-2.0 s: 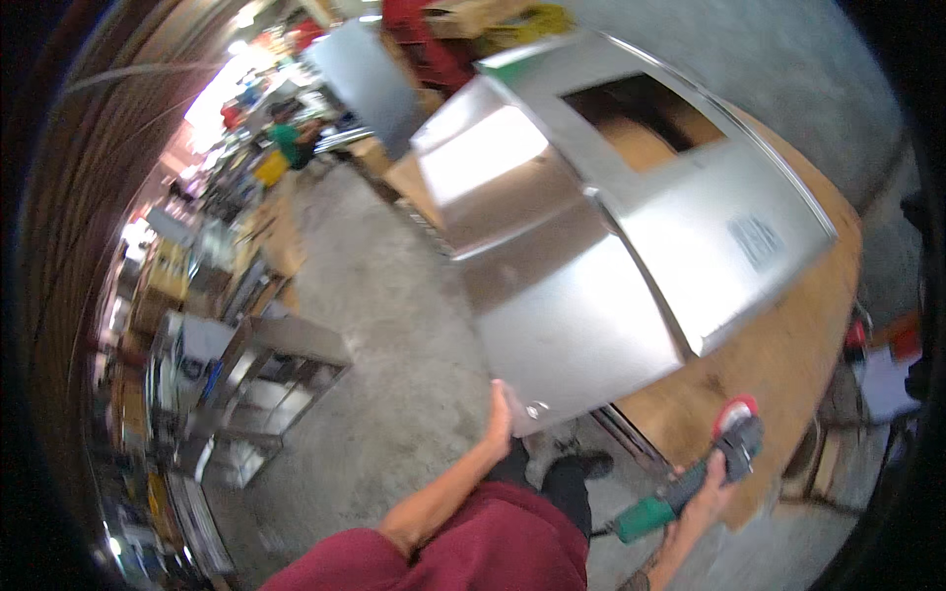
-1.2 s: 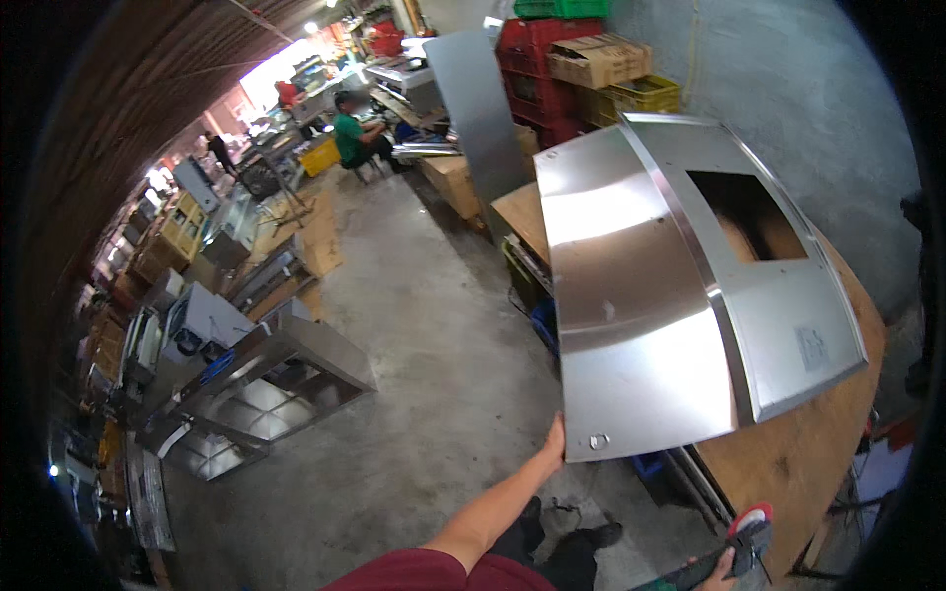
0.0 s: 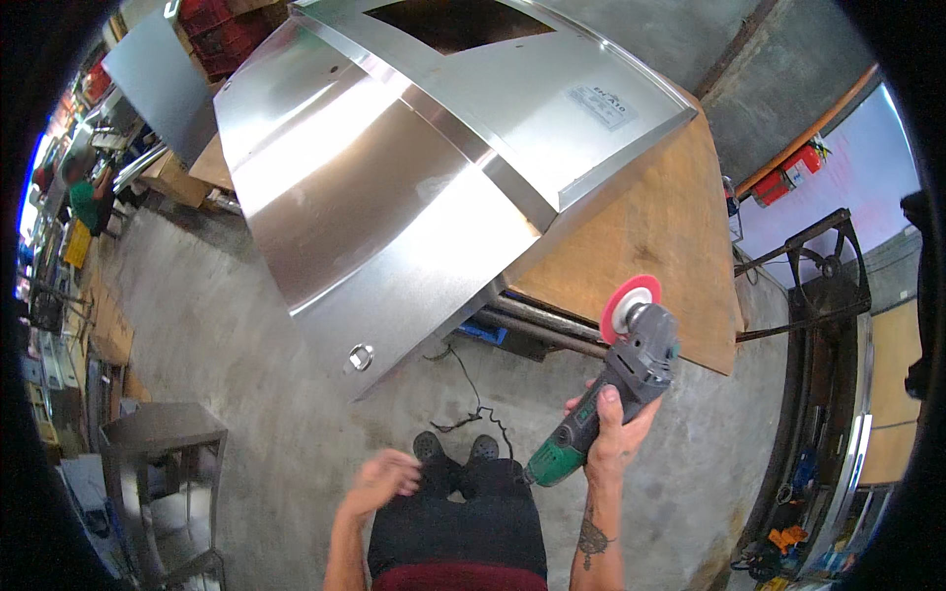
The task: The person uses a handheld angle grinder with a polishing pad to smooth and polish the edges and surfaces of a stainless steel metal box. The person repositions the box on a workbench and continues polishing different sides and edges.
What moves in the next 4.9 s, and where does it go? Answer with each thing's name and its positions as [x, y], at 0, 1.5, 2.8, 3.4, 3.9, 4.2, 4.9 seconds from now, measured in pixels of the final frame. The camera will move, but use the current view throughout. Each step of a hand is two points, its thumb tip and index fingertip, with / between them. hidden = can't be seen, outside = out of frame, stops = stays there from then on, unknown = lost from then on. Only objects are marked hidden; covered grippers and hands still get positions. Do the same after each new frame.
angle grinder with red polishing pad: [615, 387] [542, 371] [556, 287] [546, 289] [543, 294] [561, 297] [552, 289]
stainless steel box: [436, 163] [402, 239] [418, 229] stops
left hand: [407, 468]/[414, 463] [283, 296]/[297, 273] [292, 311]/[309, 281] stops
right hand: [610, 385]/[633, 365] [559, 385]/[584, 342] [525, 284]/[611, 274] [513, 288]/[597, 274] [510, 295]/[594, 280] [526, 294]/[610, 276] [519, 286]/[606, 273]

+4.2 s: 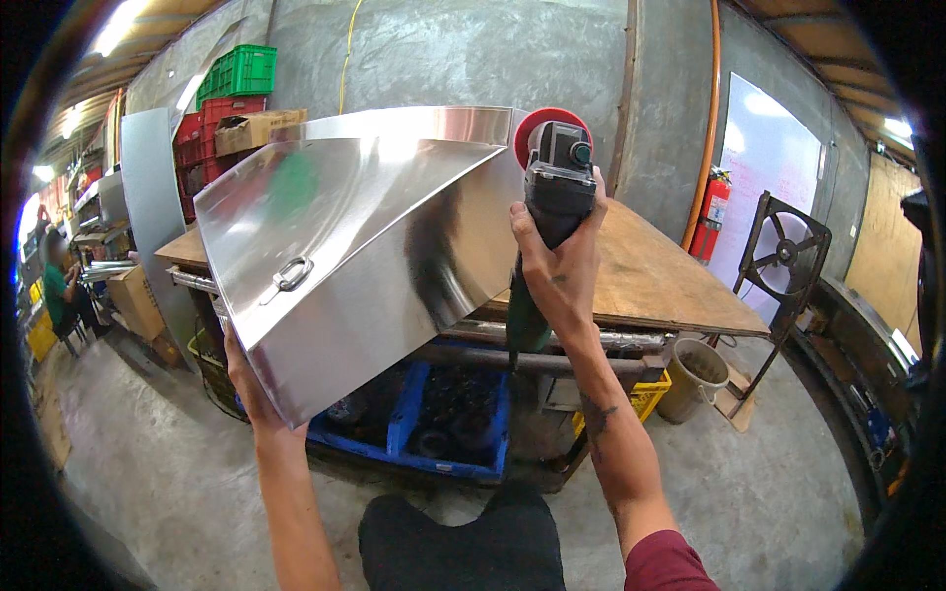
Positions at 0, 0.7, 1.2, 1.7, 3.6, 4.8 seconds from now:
angle grinder with red polishing pad: [554, 210] [542, 207] [543, 208] [531, 217] [508, 255] [501, 263]
right hand: [517, 210]/[588, 166] [507, 212]/[583, 163] [507, 213]/[577, 164] [496, 227]/[570, 163] [474, 271]/[544, 188] [468, 282]/[534, 195]

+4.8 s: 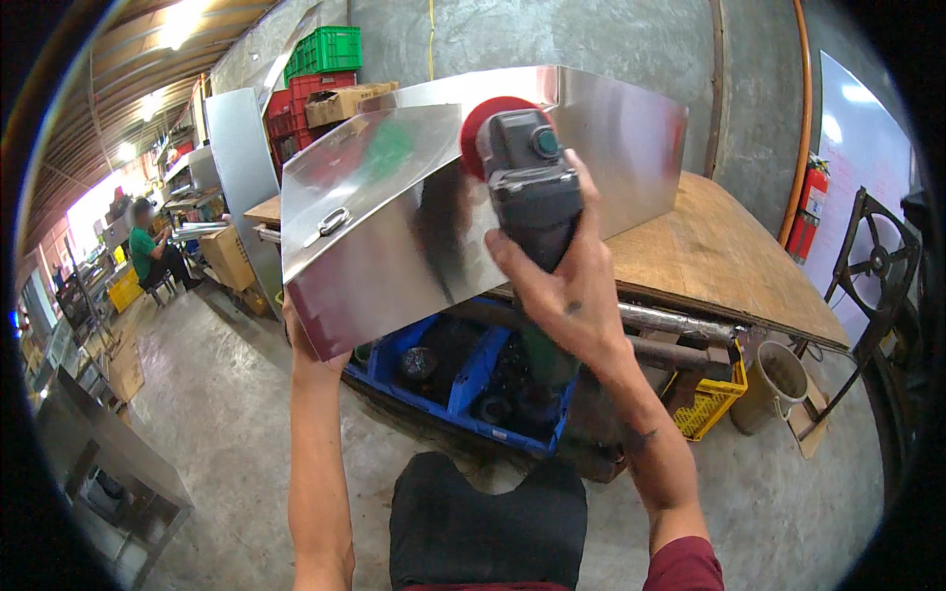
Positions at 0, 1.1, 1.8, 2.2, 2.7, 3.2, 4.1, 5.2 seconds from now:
angle grinder with red polishing pad: [535, 222] [527, 228] [498, 249] [427, 304] [469, 276] [454, 282] [385, 337] [409, 304]
stainless steel box: [446, 195] [441, 196] [428, 198] [422, 145] [402, 199] [402, 198] [413, 159] [396, 156]
left hand: [296, 273]/[322, 256] [295, 267]/[330, 248] [293, 265]/[329, 242] [292, 266]/[330, 244] [295, 263]/[323, 249] [291, 265]/[336, 242] [290, 264]/[333, 244] [292, 263]/[340, 239]
right hand: [497, 239]/[575, 152] [482, 246]/[565, 158] [453, 280]/[543, 177] [400, 337]/[480, 211] [429, 310]/[511, 199] [408, 322]/[502, 206] [366, 378]/[432, 251] [377, 349]/[456, 228]

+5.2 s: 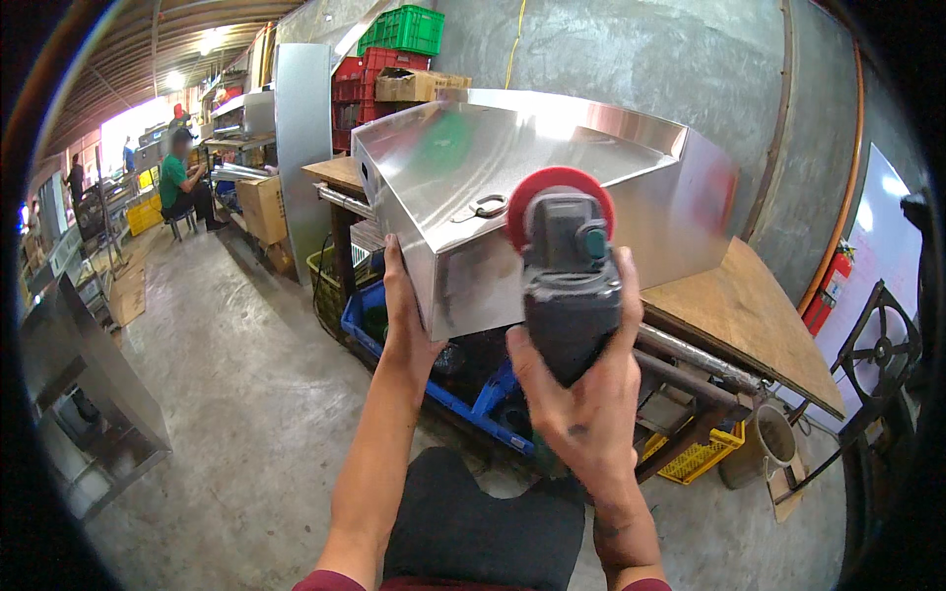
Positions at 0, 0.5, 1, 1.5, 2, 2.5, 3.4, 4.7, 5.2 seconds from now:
angle grinder with red polishing pad: [569, 307] [497, 345] [597, 290] [704, 266] [734, 282] [797, 259] [440, 366] [445, 276] [620, 235]
stainless steel box: [525, 160] [545, 172] [514, 192] [549, 199] [585, 196] [577, 200] [557, 145] [557, 139] [571, 144]
left hand: [392, 232]/[442, 221] [387, 236]/[438, 231] [392, 237]/[432, 224] [392, 240]/[430, 229] [384, 261]/[416, 258] [412, 327]/[433, 336] [510, 167]/[508, 160] [504, 169]/[505, 163] [502, 173]/[504, 167]
right hand: [520, 342]/[627, 252] [464, 387]/[574, 274] [554, 319]/[655, 239] [681, 251]/[738, 229] [721, 272]/[738, 272] [801, 232]/[776, 273] [468, 298]/[480, 393] [486, 222]/[485, 315] [626, 191]/[624, 268]

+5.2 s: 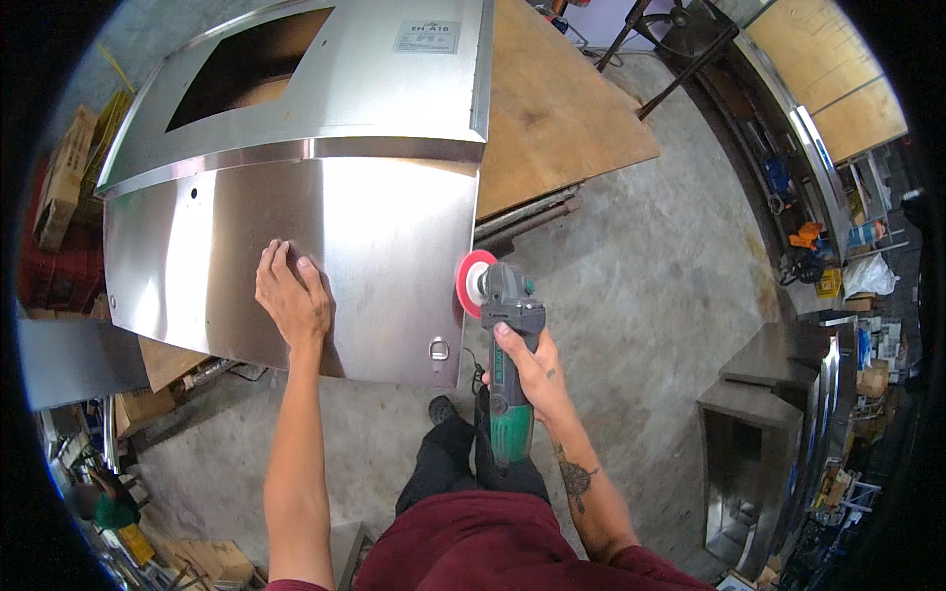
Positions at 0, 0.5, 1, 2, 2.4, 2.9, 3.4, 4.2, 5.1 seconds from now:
angle grinder with red polishing pad: [510, 346] [521, 267] [521, 260] [500, 384] [492, 430] [503, 469] [550, 457] [587, 390] [601, 372]
stainless steel box: [318, 177] [318, 173] [315, 175] [309, 187] [313, 186] [311, 192] [302, 179] [327, 155] [325, 153]
left hand: [303, 264]/[283, 244] [302, 266]/[283, 247] [303, 267]/[282, 247] [304, 258]/[284, 238] [302, 255]/[283, 236] [379, 276]/[354, 257] [455, 287]/[435, 248] [472, 138]/[452, 122] [467, 157]/[447, 127]
right hand: [499, 327]/[503, 323] [511, 240]/[516, 246] [510, 231]/[514, 234] [485, 368]/[494, 358] [478, 424]/[489, 404] [490, 462]/[499, 442] [547, 443]/[548, 430] [585, 374]/[578, 369] [599, 354]/[589, 351]

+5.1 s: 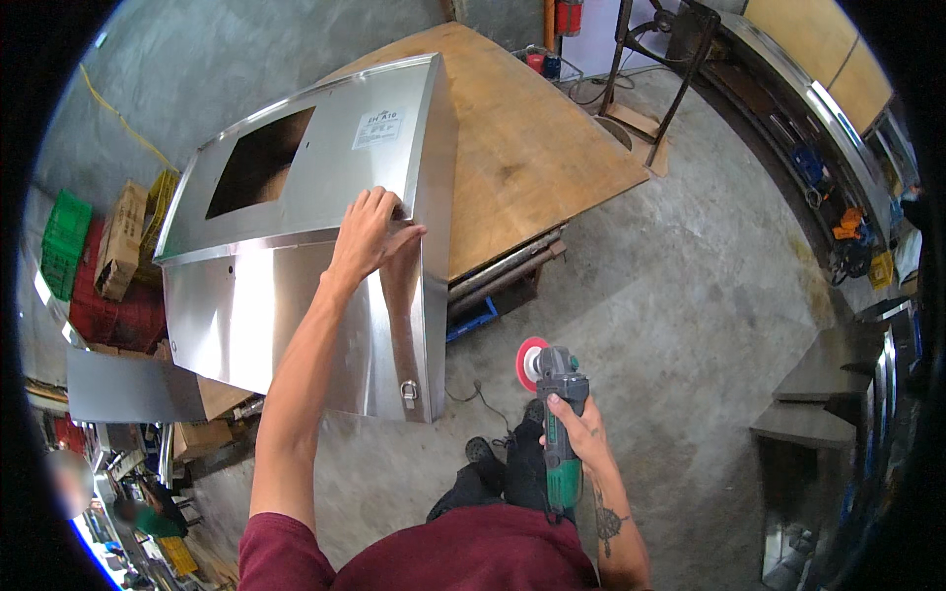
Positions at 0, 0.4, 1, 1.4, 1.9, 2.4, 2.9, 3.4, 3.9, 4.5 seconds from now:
angle grinder with red polishing pad: [560, 414] [562, 418] [566, 445] [561, 412] [498, 314] [475, 284] [475, 278] [478, 277] [479, 272] [478, 269]
stainless steel box: [310, 244] [301, 252] [300, 250] [282, 260] [310, 252] stops
left hand: [418, 232]/[397, 210] [413, 231]/[399, 208] [417, 232]/[401, 204] [385, 230]/[371, 213] [512, 350]/[506, 328] [491, 301]/[501, 305] [501, 297]/[509, 299] [506, 298]/[511, 293] [506, 292]/[502, 284] [506, 293]/[502, 286]
right hand: [551, 397]/[554, 393] [555, 402]/[557, 394] [560, 433]/[565, 424] [550, 399]/[556, 385] [469, 335]/[505, 300] [448, 306]/[483, 274] [450, 300]/[482, 269] [453, 300]/[485, 268] [456, 300]/[491, 264] [449, 297]/[489, 260]

